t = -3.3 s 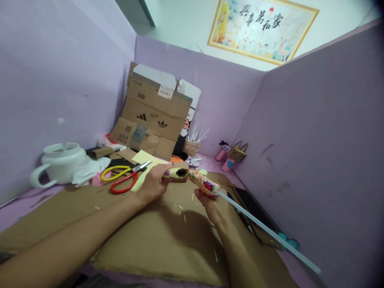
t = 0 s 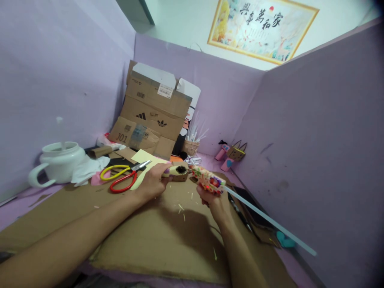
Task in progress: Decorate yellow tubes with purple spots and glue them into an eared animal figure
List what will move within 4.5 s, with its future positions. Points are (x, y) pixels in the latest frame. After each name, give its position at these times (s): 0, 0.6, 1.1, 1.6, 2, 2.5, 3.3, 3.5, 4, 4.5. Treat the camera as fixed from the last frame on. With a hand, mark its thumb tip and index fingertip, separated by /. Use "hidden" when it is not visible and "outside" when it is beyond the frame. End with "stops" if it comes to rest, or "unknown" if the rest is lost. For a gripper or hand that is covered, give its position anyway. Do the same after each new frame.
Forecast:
floral patterned hot glue gun: (208, 179) (209, 167) (210, 169) (211, 171) (205, 167) (205, 167) (205, 167) hidden hidden hidden
yellow tube with purple spots: (175, 170) (168, 163) (169, 167) (169, 162) (156, 152) (154, 152) (154, 165) (157, 169) (172, 175) (171, 178)
eared cardboard animal head with attached yellow tube: (179, 177) (179, 177) (179, 177) (179, 177) (179, 177) (179, 177) (181, 168) (192, 160) (204, 168) (195, 174)
left hand: (170, 176)/(174, 168) (167, 171)/(169, 163) (169, 173)/(171, 163) (168, 170)/(169, 162) (161, 159)/(158, 156) (159, 159)/(156, 156) (162, 168)/(161, 163) (165, 169)/(165, 164) (169, 183)/(175, 176) (164, 186)/(172, 175)
right hand: (198, 186)/(200, 191) (212, 159)/(211, 160) unknown

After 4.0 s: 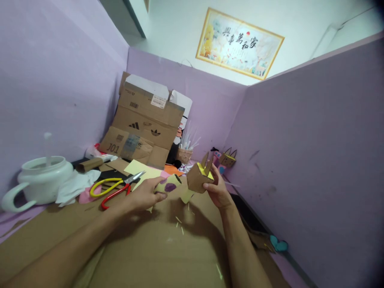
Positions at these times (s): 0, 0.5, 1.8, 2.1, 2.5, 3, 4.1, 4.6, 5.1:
yellow tube with purple spots: (169, 186) (167, 190) (163, 197) (167, 195) (162, 186) (165, 191) (166, 191) (171, 189) (172, 188)
eared cardboard animal head with attached yellow tube: (200, 178) (192, 185) (198, 180) (197, 181) (199, 181) (192, 186) stops
left hand: (165, 195)/(171, 187) (160, 200)/(168, 186) (161, 200)/(162, 191) (163, 205)/(160, 197) (157, 193)/(160, 186) (160, 197)/(170, 186) (169, 174)/(163, 186) (173, 195)/(179, 184) (178, 188)/(178, 184)
right hand: (204, 185)/(208, 163) (196, 197)/(197, 167) (203, 185)/(204, 166) (202, 186)/(203, 165) (205, 185)/(205, 166) (197, 196)/(196, 169) (186, 193)/(190, 167) (189, 187)/(192, 166) (189, 187)/(194, 166)

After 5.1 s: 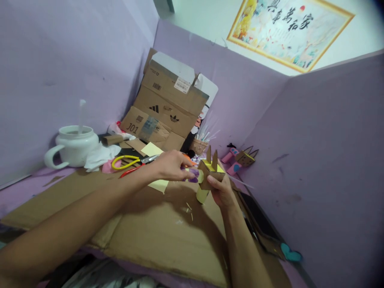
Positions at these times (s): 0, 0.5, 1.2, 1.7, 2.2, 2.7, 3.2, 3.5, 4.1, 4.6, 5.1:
yellow tube with purple spots: (189, 174) (186, 172) (186, 167) (189, 167) (186, 169) stops
left hand: (196, 175)/(194, 171) (197, 156)/(192, 162) (190, 141)/(182, 158) (188, 153)/(182, 158) (178, 152)/(178, 162) (175, 154)/(176, 164) stops
right hand: (207, 176)/(212, 156) (208, 175)/(216, 153) (212, 173)/(215, 159) (213, 170)/(219, 156) (212, 171)/(218, 156) stops

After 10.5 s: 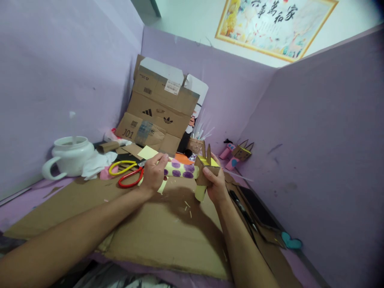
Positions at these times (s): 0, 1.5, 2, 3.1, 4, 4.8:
left hand: (168, 155)/(171, 163) (181, 171)/(173, 160) (180, 169)/(176, 162) (179, 159)/(174, 150) (179, 163)/(173, 164) (179, 163)/(173, 164)

